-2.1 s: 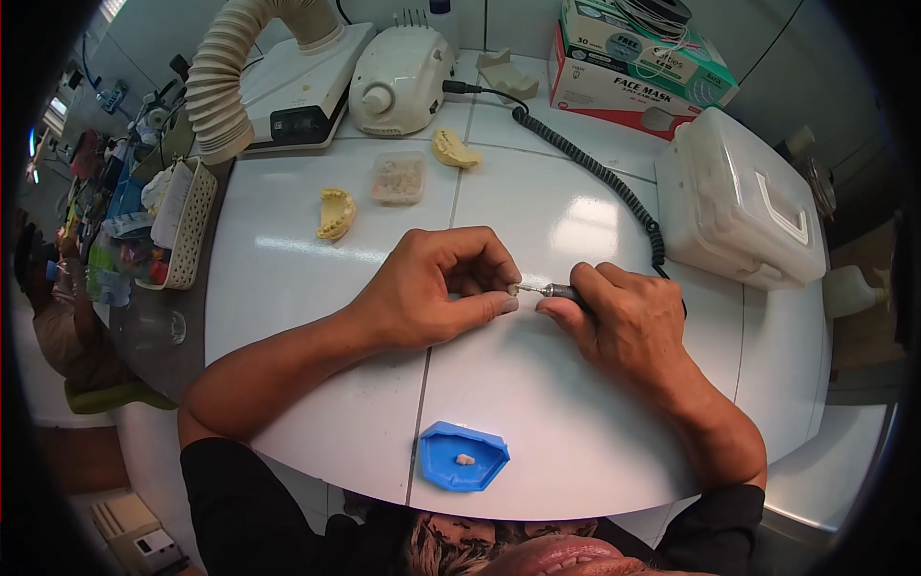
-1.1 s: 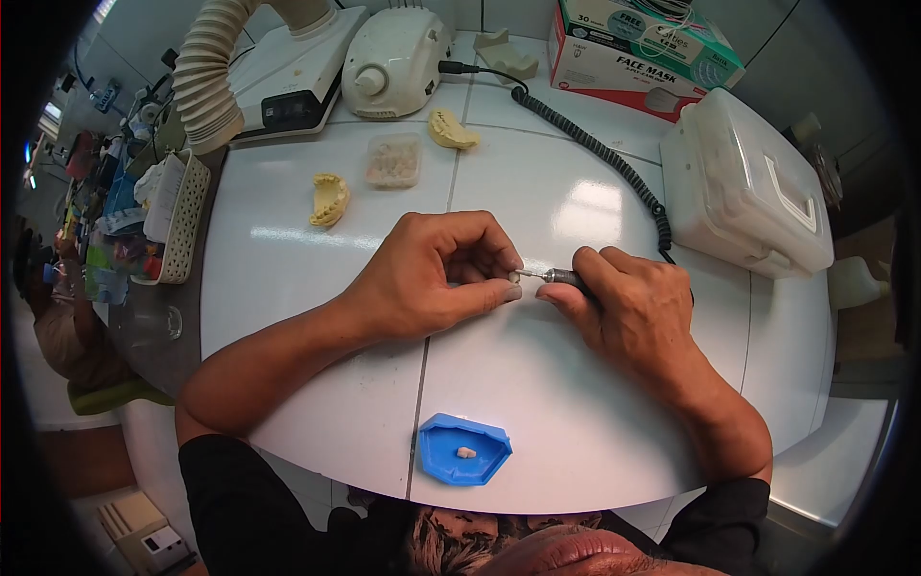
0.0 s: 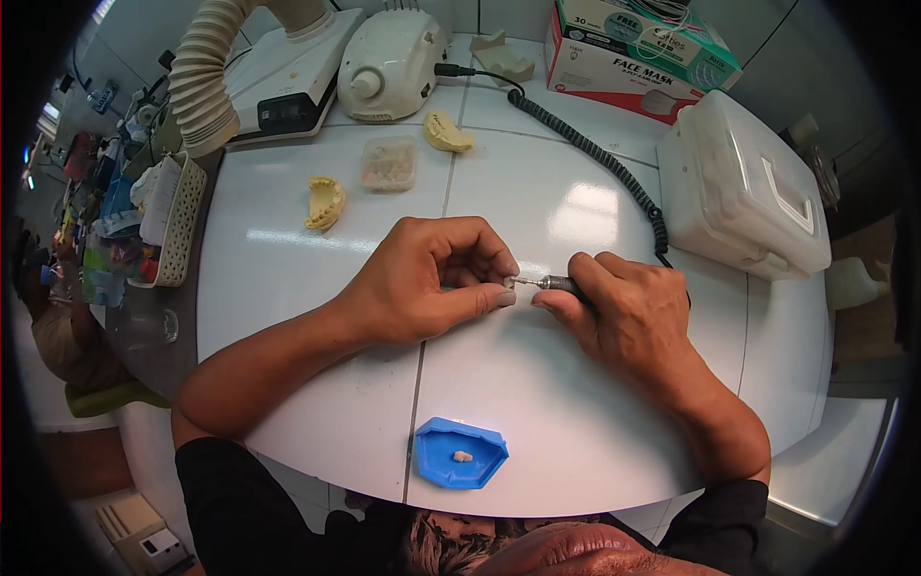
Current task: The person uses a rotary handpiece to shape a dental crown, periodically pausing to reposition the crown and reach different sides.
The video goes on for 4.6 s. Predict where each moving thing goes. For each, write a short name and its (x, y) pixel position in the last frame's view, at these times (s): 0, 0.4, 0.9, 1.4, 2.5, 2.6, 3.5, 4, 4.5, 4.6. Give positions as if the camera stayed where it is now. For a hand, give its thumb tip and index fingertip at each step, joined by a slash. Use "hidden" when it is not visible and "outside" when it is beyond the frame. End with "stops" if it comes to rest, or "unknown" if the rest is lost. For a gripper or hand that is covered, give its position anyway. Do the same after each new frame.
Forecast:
left hand: (502, 305)/(503, 278) (498, 297)/(505, 269) (499, 305)/(488, 290) (498, 308)/(490, 289) (498, 297)/(509, 272) (495, 295)/(511, 274) (495, 300)/(494, 282) stops

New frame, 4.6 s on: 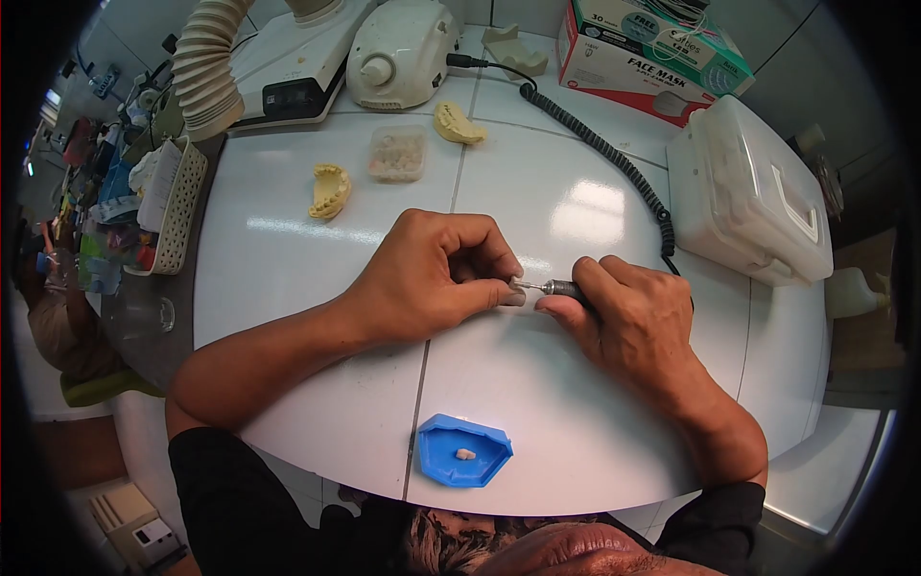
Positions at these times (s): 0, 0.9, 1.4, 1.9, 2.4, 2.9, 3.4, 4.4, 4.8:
left hand: (505, 298)/(503, 280) (505, 298)/(502, 281) (508, 295)/(506, 275) (507, 297)/(509, 274) (505, 294)/(511, 275) (500, 290)/(512, 271) (512, 291)/(516, 266) (504, 293)/(505, 273) (503, 287)/(504, 277)

